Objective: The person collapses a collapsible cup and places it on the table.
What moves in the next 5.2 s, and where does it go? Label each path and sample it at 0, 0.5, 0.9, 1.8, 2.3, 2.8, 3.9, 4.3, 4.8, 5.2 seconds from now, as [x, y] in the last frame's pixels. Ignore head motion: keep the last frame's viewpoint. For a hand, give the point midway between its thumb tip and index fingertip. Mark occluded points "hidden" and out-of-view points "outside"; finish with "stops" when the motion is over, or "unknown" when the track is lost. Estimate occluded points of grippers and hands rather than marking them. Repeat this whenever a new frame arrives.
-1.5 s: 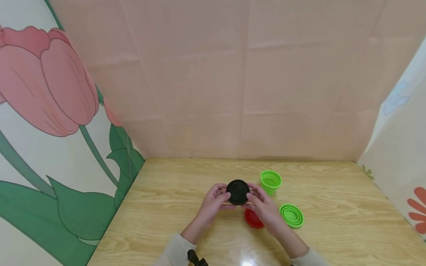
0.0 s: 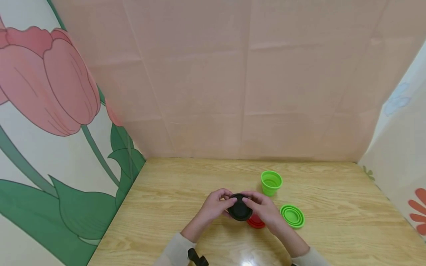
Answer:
black collapsible cup: [240, 207] [240, 207] [239, 205] [237, 203] [235, 202] [231, 196] [238, 200] [239, 200] [236, 202] [233, 202]
left hand: [244, 199] [244, 198] [243, 196] [239, 195] [238, 195] [234, 192] [241, 209] [243, 210] [233, 194] [230, 198]

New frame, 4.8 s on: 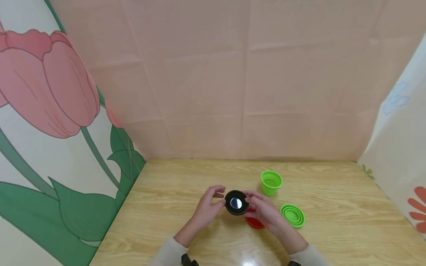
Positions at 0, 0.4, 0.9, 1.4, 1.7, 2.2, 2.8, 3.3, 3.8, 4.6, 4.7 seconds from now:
black collapsible cup: [236, 202] [233, 202] [226, 207] [220, 210] [219, 211] [219, 216] stops
left hand: [233, 195] [231, 198] [226, 204] [220, 208] [218, 209] [215, 207] [228, 192] [255, 183] [267, 182] [274, 182] [272, 181]
right hand: [250, 197] [247, 197] [241, 202] [236, 205] [234, 205] [237, 203] [251, 196] [270, 185] [281, 183] stops

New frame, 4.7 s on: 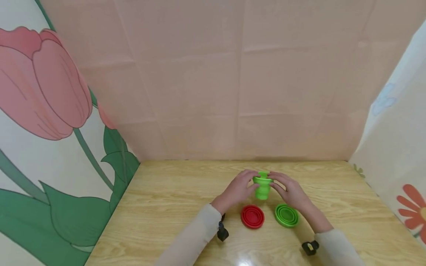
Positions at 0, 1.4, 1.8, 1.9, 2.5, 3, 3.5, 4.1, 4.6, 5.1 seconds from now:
green collapsible cup: [263, 185] [238, 200] [240, 198] [237, 198] [240, 193] [236, 190] [235, 192] [235, 192] [233, 192] [234, 198]
left hand: [268, 181] [242, 194] [239, 195] [239, 195] [240, 188] [238, 187] [238, 190] stops
right hand: [277, 182] [250, 193] [250, 191] [249, 190] [252, 188] [250, 188] [248, 190] stops

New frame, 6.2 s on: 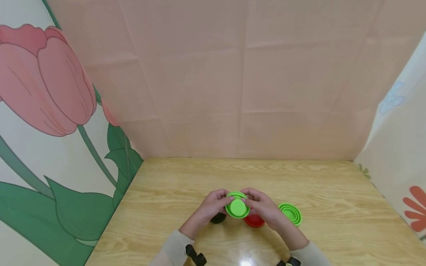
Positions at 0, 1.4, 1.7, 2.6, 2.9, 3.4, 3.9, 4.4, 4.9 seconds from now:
green collapsible cup: [237, 205] [239, 200] [238, 197] stops
right hand: [247, 198] [250, 190] stops

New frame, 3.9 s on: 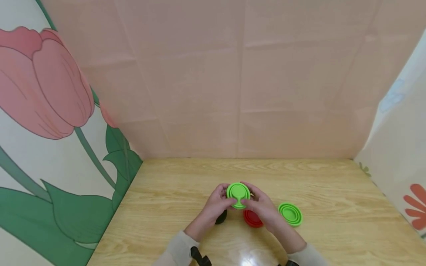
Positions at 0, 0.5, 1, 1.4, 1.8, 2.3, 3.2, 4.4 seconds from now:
green collapsible cup: [238, 195] [239, 195] [240, 195] [240, 195] [240, 196] [237, 192] [236, 185] hidden
left hand: [244, 194] [244, 195] [245, 192] [242, 189] [240, 191] [239, 189] [238, 184] unknown
right hand: [249, 192] [249, 193] [251, 192] [253, 191] [253, 191] [252, 186] [254, 182] unknown

